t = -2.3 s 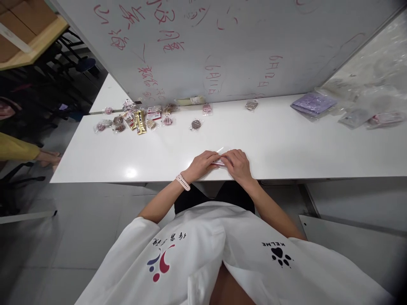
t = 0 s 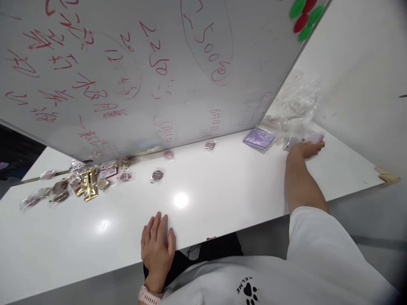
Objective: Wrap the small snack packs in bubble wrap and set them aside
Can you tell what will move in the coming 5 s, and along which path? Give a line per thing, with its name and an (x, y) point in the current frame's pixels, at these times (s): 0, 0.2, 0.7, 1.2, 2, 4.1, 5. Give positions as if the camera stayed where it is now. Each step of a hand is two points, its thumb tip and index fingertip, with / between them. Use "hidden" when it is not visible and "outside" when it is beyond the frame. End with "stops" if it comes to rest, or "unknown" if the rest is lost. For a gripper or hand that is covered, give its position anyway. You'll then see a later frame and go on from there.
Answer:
wrapped red-edged snack pack: (312, 138) (302, 130) (298, 129) (303, 135) (311, 145) stops
pink round snack pack: (169, 155) (169, 155) (169, 155) (169, 155) (178, 182) (191, 186) (143, 205)
left hand: (169, 230)/(167, 215) (169, 230)/(167, 213) (171, 231)/(170, 215) (148, 193)/(138, 179) (182, 201)/(182, 186) (193, 199)/(196, 193) (142, 213)/(143, 206)
right hand: (312, 145)/(319, 139) (304, 138)/(312, 135) (290, 130)/(307, 127) (220, 196)/(220, 189) (186, 193)/(184, 191) unknown

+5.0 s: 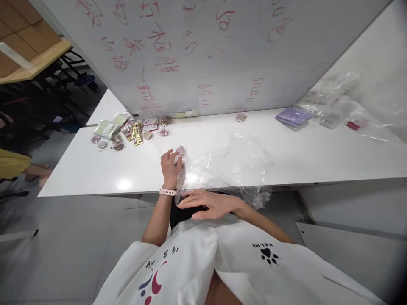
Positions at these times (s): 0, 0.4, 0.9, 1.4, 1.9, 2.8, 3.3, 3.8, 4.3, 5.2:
dark round snack pack: (178, 167) (178, 167) (178, 167) (178, 167) (179, 167) hidden hidden hidden hidden (202, 171)
pink round snack pack: (181, 152) (180, 152) (180, 152) (180, 152) (180, 152) (178, 144) (163, 147) (166, 146) (196, 154) (213, 168)
long clear bubble wrap sheet: (229, 169) (224, 176) (245, 174) (231, 154) (233, 161) (225, 148) (219, 150) (219, 150) (219, 150) (223, 149)
left hand: (180, 157)/(180, 153) (191, 186)/(184, 180) (205, 200)/(200, 204) (187, 125)/(185, 126) (184, 164)/(174, 152) (179, 149)/(174, 140) (164, 152)/(161, 143) (167, 149)/(166, 144) (198, 154)/(197, 146) (199, 191)/(203, 188)
right hand: (193, 222)/(176, 212) (242, 150)/(247, 144) (286, 133)/(291, 132) (289, 124)/(291, 122) (252, 148)/(251, 138) (213, 149)/(212, 141) (204, 154)/(208, 142) (201, 154)/(205, 144) (208, 151)/(209, 139) (236, 185)/(230, 183)

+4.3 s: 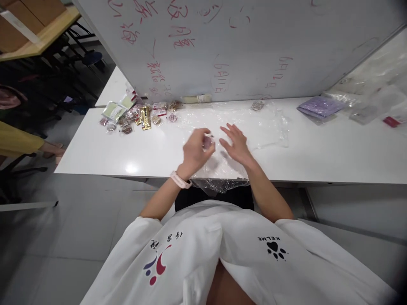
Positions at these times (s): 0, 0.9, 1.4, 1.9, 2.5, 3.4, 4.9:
dark round snack pack: hidden (217, 160) (217, 160) (209, 160) (208, 160) (204, 149) hidden
pink round snack pack: (207, 142) (224, 158) (224, 158) (220, 158) (219, 156) (215, 149) hidden
long clear bubble wrap sheet: (232, 140) (237, 139) (235, 135) (234, 136) (233, 142) (236, 144) (242, 139)
left hand: (209, 143)/(208, 134) (206, 181)/(210, 178) (191, 162)/(191, 156) (206, 162)/(208, 153) (201, 158)/(203, 151) (195, 142)/(198, 136) (218, 158)/(219, 145)
right hand: (219, 140)/(220, 128) (245, 177)/(239, 175) (230, 140)/(230, 135) (223, 162)/(217, 153) (227, 155)/(226, 148) (221, 141)/(223, 144) (260, 163)/(272, 152)

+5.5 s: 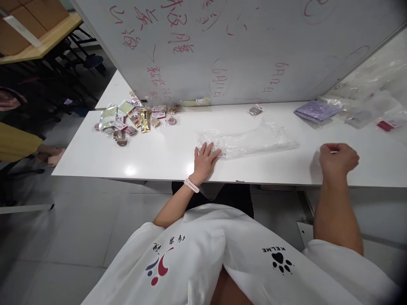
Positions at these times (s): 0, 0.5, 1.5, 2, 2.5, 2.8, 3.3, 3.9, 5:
long clear bubble wrap sheet: (242, 141) (224, 140) (215, 144) (210, 144) (208, 147) (209, 151) (208, 147) (210, 141) (220, 148)
left hand: (216, 157)/(220, 151) (216, 157)/(221, 151) (211, 158)/(210, 151) (208, 142)/(206, 142) (221, 131)/(209, 122) (217, 132)/(217, 134) (208, 148)/(208, 144) (205, 137)/(204, 134) (218, 145)/(213, 144)
right hand: (312, 146)/(309, 149) (218, 145)/(217, 136) (219, 161)/(215, 154) (213, 145)/(215, 138) (209, 151)/(208, 144) (210, 154)/(209, 148) (210, 148)/(209, 148) (209, 145)/(211, 140) (346, 112)/(308, 114)

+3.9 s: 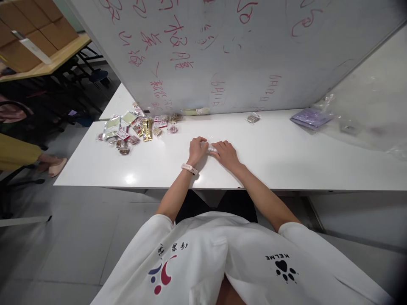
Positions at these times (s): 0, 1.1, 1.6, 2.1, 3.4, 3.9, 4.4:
long clear bubble wrap sheet: (211, 149) (218, 157) (224, 158) (221, 153) (349, 122) (354, 126) (354, 126)
clear bubble wrap sheet: hidden (379, 124) (272, 151) (225, 140) (205, 141) stops
purple packets in clear plastic: (311, 118) (311, 118) (311, 118) (311, 118) (311, 118) (314, 115) (336, 103)
left hand: (207, 145)/(206, 142) (219, 153)/(214, 152) (237, 164)/(226, 152) (227, 157)/(218, 152) (219, 170)/(220, 156) stops
right hand: (211, 152)/(213, 148) (341, 119)/(305, 122) (249, 151)/(234, 151) (241, 163)/(235, 158) (357, 115)/(360, 109) (299, 129)/(299, 123) (318, 115)/(322, 110)

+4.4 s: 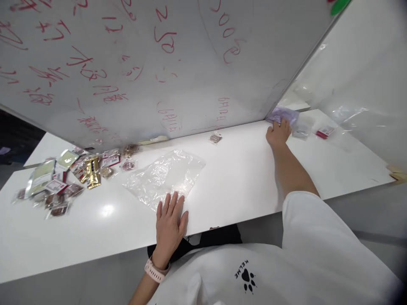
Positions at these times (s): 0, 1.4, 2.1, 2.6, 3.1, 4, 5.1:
clear bubble wrap sheet: (167, 176) (185, 207) (188, 202) (188, 202) (188, 202) (188, 202) (187, 209)
purple packets in clear plastic: (283, 116) (280, 129) stops
small pink candy pack: (128, 165) (128, 165) hidden hidden (124, 150) (202, 202) hidden
small brown snack pack: (130, 152) (130, 152) (130, 152) (125, 152) (120, 153) (178, 202) (178, 207)
left hand: (184, 213)/(185, 196) (158, 223)/(163, 213) (134, 176)/(129, 159) (133, 160)/(138, 153) (118, 158)/(119, 152) (175, 211)/(177, 197) (139, 258)/(128, 246)
right hand: (272, 128)/(274, 122) (158, 232)/(151, 213) (178, 206)/(178, 190) (180, 206)/(178, 190) (178, 205)/(177, 190) (195, 207)/(196, 190) (184, 234)/(180, 206)

